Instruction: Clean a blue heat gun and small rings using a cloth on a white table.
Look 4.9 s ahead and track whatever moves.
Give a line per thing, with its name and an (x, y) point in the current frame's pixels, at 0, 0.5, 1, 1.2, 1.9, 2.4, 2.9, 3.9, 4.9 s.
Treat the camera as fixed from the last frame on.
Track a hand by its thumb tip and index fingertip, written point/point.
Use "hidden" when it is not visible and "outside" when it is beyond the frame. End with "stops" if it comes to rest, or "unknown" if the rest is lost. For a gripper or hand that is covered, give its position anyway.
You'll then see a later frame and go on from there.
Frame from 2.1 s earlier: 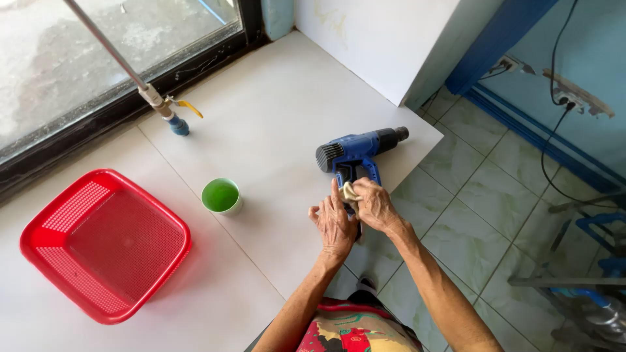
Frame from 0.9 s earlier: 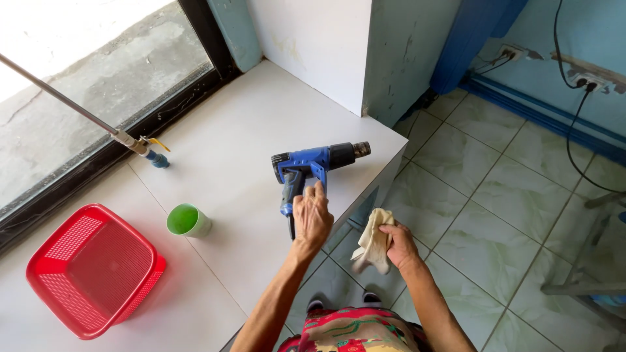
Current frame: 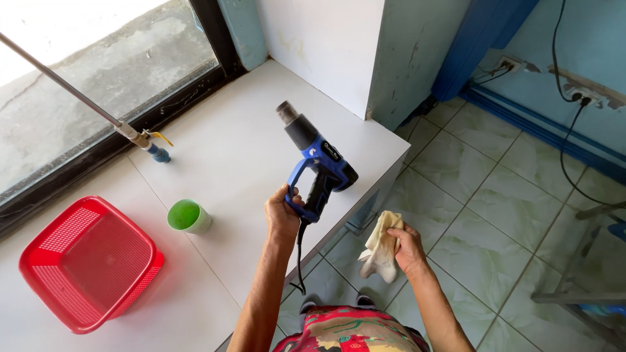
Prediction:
blue heat gun: (323, 158) (309, 167) (306, 169) (307, 172) (318, 174) (319, 176) stops
cream cloth: (381, 245) (376, 245) (373, 224) (376, 212) (359, 171) (315, 161) (322, 163) (368, 183) (378, 182)
left hand: (284, 185)/(290, 187) (280, 200)/(290, 195) (288, 202)/(286, 202) (285, 206)/(286, 204) (301, 194)/(298, 183) (302, 197)/(302, 184) stops
right hand: (391, 230)/(388, 220) (383, 228)/(381, 218) (378, 208)/(377, 196) (380, 193)/(378, 185) (358, 159)/(357, 150) (319, 162)/(313, 159) (325, 164)/(326, 161) (360, 172)/(354, 169) (371, 166)/(367, 161)

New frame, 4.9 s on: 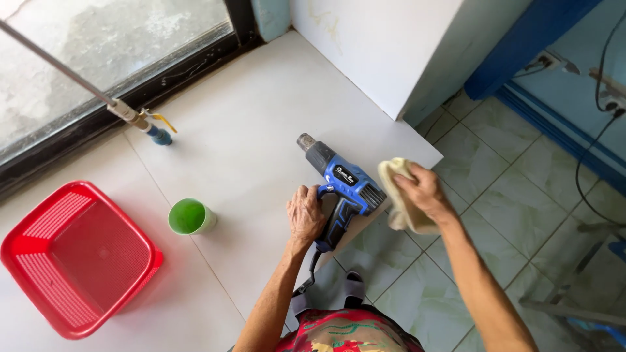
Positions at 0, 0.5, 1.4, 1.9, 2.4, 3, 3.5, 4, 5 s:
cream cloth: (403, 197) (402, 217) (398, 202) (375, 226) (374, 215) (368, 222) (377, 237) (377, 210) (383, 219)
right hand: (397, 178)/(393, 171) (405, 204)/(399, 198) (403, 202)/(405, 200) (380, 225)/(380, 217) (376, 217)/(380, 207) (369, 227)/(372, 214) (384, 220)/(391, 209) (367, 221)/(379, 203) (396, 223)/(383, 221)

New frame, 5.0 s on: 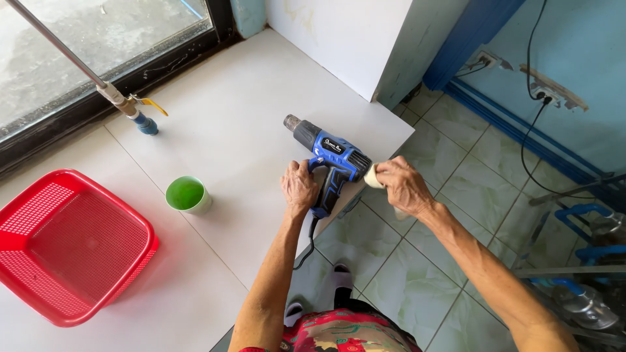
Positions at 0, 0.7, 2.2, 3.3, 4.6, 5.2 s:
cream cloth: (374, 177) (401, 177) (362, 166) (354, 174) stops
left hand: (310, 175)/(310, 165) (311, 174)/(309, 163) (311, 172)/(310, 159) (312, 173)/(310, 161) (316, 157)/(317, 155) (324, 172)/(326, 169)
right hand: (385, 179)/(373, 179) (390, 144)/(372, 147) (325, 143)/(318, 148) (363, 154)/(352, 154) (360, 155)/(349, 149) (359, 155)/(348, 149)

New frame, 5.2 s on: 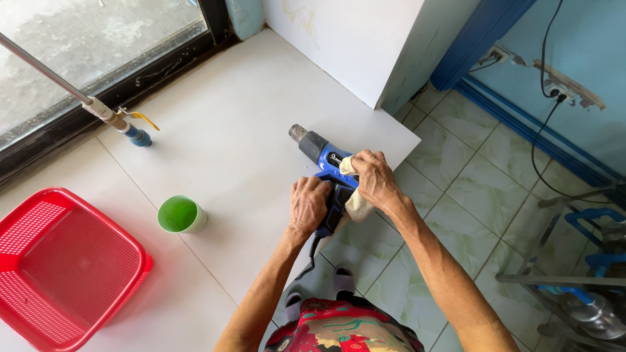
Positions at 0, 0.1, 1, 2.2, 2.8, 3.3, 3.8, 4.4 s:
cream cloth: (356, 196) (356, 195) (355, 197) (378, 182) (362, 212) (355, 218) (383, 206) (376, 124)
small shiny ring-like piece: hidden hidden hidden (303, 186) (288, 194) (278, 204) (285, 203) (285, 215)
left hand: (327, 190)/(329, 186) (317, 176)/(321, 174) (315, 165)/(319, 164) (293, 194)/(298, 193) (280, 204)/(280, 204) (268, 202)/(275, 208) (276, 205)/(276, 206) (276, 197)/(274, 194)
right hand: (364, 173)/(352, 166) (366, 172)/(352, 164) (363, 172)/(352, 166) (392, 166)/(381, 150) (371, 188)/(367, 176) (364, 194)/(359, 181) (396, 178)/(391, 167) (396, 96)/(393, 80)

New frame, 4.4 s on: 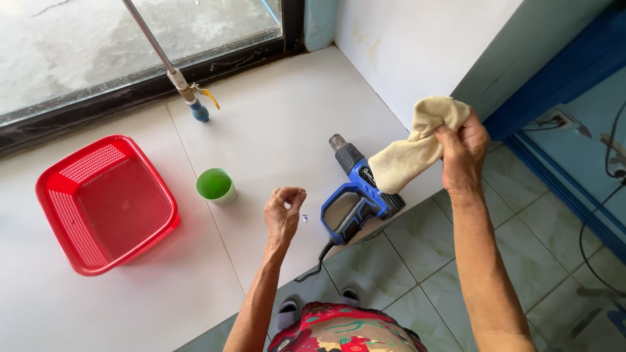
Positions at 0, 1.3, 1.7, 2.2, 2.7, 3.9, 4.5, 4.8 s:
blue heat gun: (363, 183) (370, 177) (375, 175) (378, 174) stops
cream cloth: (414, 147) (375, 165) (436, 193) (404, 135) (369, 153) (368, 145) (357, 151) (338, 130)
left hand: (302, 195)/(301, 191) (377, 211)/(362, 191) (377, 212)/(365, 193) (384, 207)/(364, 191) stops
right hand: (439, 125)/(440, 109) (381, 166)/(374, 159) (434, 191)/(427, 183) (409, 126)/(412, 110) (367, 150)/(360, 146) (362, 136)/(361, 132) (361, 154)/(356, 150) (345, 129)/(342, 127)

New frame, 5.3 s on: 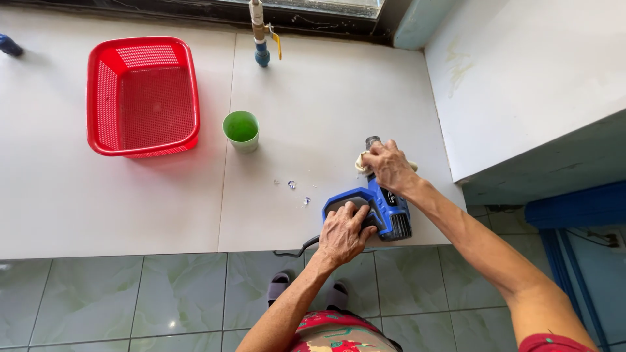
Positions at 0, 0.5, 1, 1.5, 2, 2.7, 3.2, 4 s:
blue heat gun: (384, 199) (382, 205) (382, 198) (384, 197) (385, 200) (383, 202) (374, 211) (347, 210)
cream cloth: (363, 163) (363, 170) (391, 156) (383, 158) (388, 164) (403, 183) (424, 204) (410, 194)
left hand: (375, 230)/(367, 207) (373, 230)/(364, 207) (374, 232)/(365, 208) (376, 231)/(367, 209) (376, 233)/(366, 211) (373, 247)/(364, 219) (366, 257)/(359, 241) (349, 258)/(347, 244)
right hand: (371, 164)/(363, 165) (372, 174)/(363, 174) (387, 137)/(382, 134) (386, 160)/(384, 154) (393, 163)/(386, 158) (411, 176)/(408, 165) (438, 191)/(434, 179) (418, 170)/(417, 163)

